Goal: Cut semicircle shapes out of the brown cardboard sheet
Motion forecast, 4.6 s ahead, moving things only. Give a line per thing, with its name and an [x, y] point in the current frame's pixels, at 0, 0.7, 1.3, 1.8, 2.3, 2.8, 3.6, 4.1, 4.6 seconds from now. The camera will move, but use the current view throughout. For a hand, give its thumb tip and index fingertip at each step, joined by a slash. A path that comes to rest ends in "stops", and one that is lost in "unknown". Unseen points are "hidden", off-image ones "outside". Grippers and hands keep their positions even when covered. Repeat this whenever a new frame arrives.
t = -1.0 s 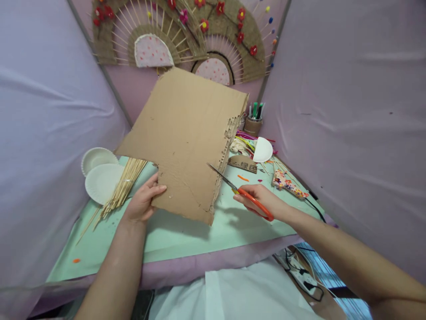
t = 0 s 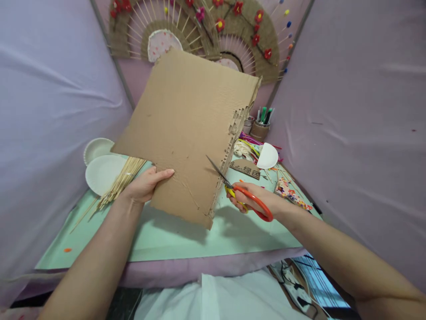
large brown cardboard sheet: [188, 133] [191, 135] [192, 141] [193, 148] [199, 147] [203, 161] [177, 135] [143, 74] [134, 107]
scissors with red and yellow handles: [236, 190] [236, 190] [233, 187] [234, 190] [236, 193] [249, 189] [275, 213] [243, 241] [213, 218]
left hand: [175, 171]/[179, 167] [175, 171]/[182, 169] [181, 178]/[186, 176] [183, 183]/[187, 182] [186, 188]/[191, 186] [151, 165]/[166, 162] [154, 160]/[157, 149] [168, 173]/[162, 161] [169, 177]/[155, 162]
right hand: [229, 200]/[237, 201] [230, 196]/[247, 207] [223, 186]/[239, 206] unknown

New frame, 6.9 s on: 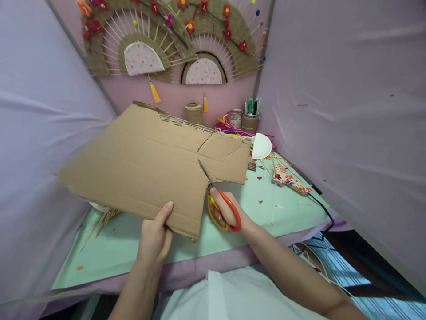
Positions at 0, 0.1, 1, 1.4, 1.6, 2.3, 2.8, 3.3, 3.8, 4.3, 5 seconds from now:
large brown cardboard sheet: [148, 166] [151, 167] [157, 172] [162, 180] [164, 181] [162, 171] [177, 175] [142, 146] [167, 161] [181, 155] [148, 188]
scissors with red and yellow handles: [216, 196] [216, 195] [227, 198] [228, 194] [228, 194] [230, 193] [247, 180] [264, 168] [285, 152] [242, 171] [313, 160]
small brown cardboard piece: hidden hidden hidden hidden hidden hidden hidden hidden [230, 156] [214, 173] [259, 187]
left hand: [173, 201]/[166, 192] [174, 200]/[167, 191] [184, 210]/[174, 200] [188, 216]/[180, 205] [189, 217]/[182, 207] [189, 214]/[180, 202] [186, 201]/[183, 195] [155, 179]/[151, 168] [154, 189]/[159, 181] [161, 184]/[163, 171] [123, 222]/[127, 205]
right hand: [211, 187]/[215, 212] [212, 187]/[215, 212] [222, 185]/[221, 216] [225, 181]/[207, 203] [225, 181]/[204, 200] [231, 181]/[224, 208] unknown

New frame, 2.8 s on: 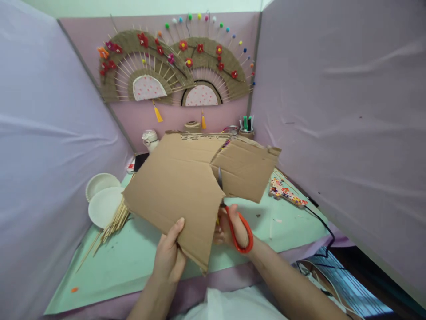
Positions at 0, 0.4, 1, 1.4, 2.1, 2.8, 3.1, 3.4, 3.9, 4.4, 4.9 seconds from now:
large brown cardboard sheet: [176, 191] [141, 165] [164, 178] [176, 172] [145, 205] outside outside [104, 168] [85, 161] [57, 134] [5, 111]
scissors with red and yellow handles: [244, 194] [258, 182] [277, 167] [239, 185] [304, 174] [267, 184] [250, 183] [242, 182] [213, 198] [217, 200] [217, 200]
small brown cardboard piece: hidden hidden [225, 172] [211, 188] [255, 201] [231, 215] [217, 219] [216, 222] stops
left hand: [184, 217]/[182, 210] [155, 196]/[152, 185] [154, 205]/[159, 196] [161, 200]/[164, 187] [123, 239]/[127, 221] [39, 220]/[18, 217] [80, 215]/[79, 212] [88, 211]/[91, 208] [125, 203]/[124, 199] [160, 192]/[156, 186] [105, 219]/[92, 215]

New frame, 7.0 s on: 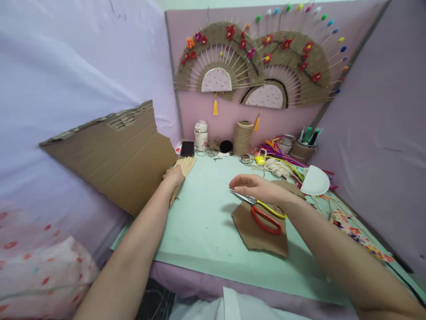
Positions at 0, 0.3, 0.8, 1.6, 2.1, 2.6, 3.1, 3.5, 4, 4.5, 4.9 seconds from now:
large brown cardboard sheet: [121, 158] [121, 158] [121, 158] [121, 158] [123, 158] [126, 159] [134, 158] stops
scissors with red and yellow handles: [258, 207] [258, 207] [258, 207] [258, 207] [258, 207] [258, 207] [258, 207] [258, 207] [256, 202] [284, 181] [273, 171]
small brown cardboard piece: [260, 229] [260, 229] [260, 229] [260, 229] [260, 229] [260, 229] [260, 229] [260, 229] [259, 222] [239, 176] [236, 158]
bundle of wooden skewers: [184, 169] [179, 179] [173, 185] [176, 187] [180, 187] stops
left hand: [186, 177]/[180, 169] [183, 181]/[182, 169] [179, 173]/[177, 173] [172, 172]/[171, 166] [144, 188]/[131, 176] unknown
right hand: [233, 189]/[231, 188] [233, 192]/[231, 192] [191, 178]/[179, 173] [186, 174]/[178, 162] [111, 117]/[129, 124] [99, 111]/[123, 125] [179, 141]/[184, 128] [275, 220]/[274, 210] [267, 211]/[267, 205] [289, 190]/[293, 187] [269, 172]/[277, 172]

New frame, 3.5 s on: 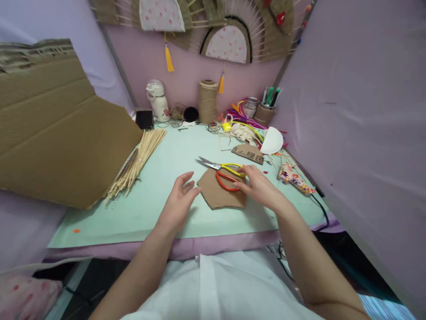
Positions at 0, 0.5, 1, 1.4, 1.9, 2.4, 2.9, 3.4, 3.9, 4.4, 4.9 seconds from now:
scissors with red and yellow handles: [222, 171] [222, 169] [244, 144] [234, 134] [232, 144] [205, 168] [209, 166] [210, 166] stops
small brown cardboard piece: [221, 188] [221, 186] [199, 144] [193, 123] [180, 130] [156, 123] [171, 124] [175, 126] [178, 128] stops
left hand: [197, 186]/[193, 175] [206, 183]/[197, 173] [189, 161]/[177, 148] [184, 142]/[175, 130] [181, 141]/[176, 134] [160, 135]/[153, 128] [173, 138]/[166, 127] [176, 141]/[169, 128] [180, 143]/[173, 129] stops
right hand: [233, 181]/[233, 173] [228, 175]/[228, 169] [242, 151]/[247, 148] [225, 135]/[234, 136] [224, 138]/[231, 143] [203, 164]/[201, 171] [204, 165]/[208, 169] [206, 166]/[210, 169] [206, 166]/[211, 171] [205, 170]/[210, 171] [205, 168]/[213, 174]

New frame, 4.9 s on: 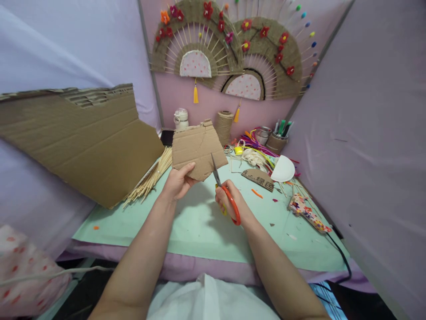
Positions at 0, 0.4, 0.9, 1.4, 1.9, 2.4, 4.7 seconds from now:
small brown cardboard piece: [198, 151] [199, 153] [200, 152] [200, 151] [197, 152] [204, 155] [206, 156]
left hand: [197, 163]/[194, 151] [198, 164]/[196, 152] [198, 164]/[195, 151] [198, 164]/[196, 153] [193, 160]/[191, 153] [201, 165]/[198, 156] [209, 171]/[208, 164]

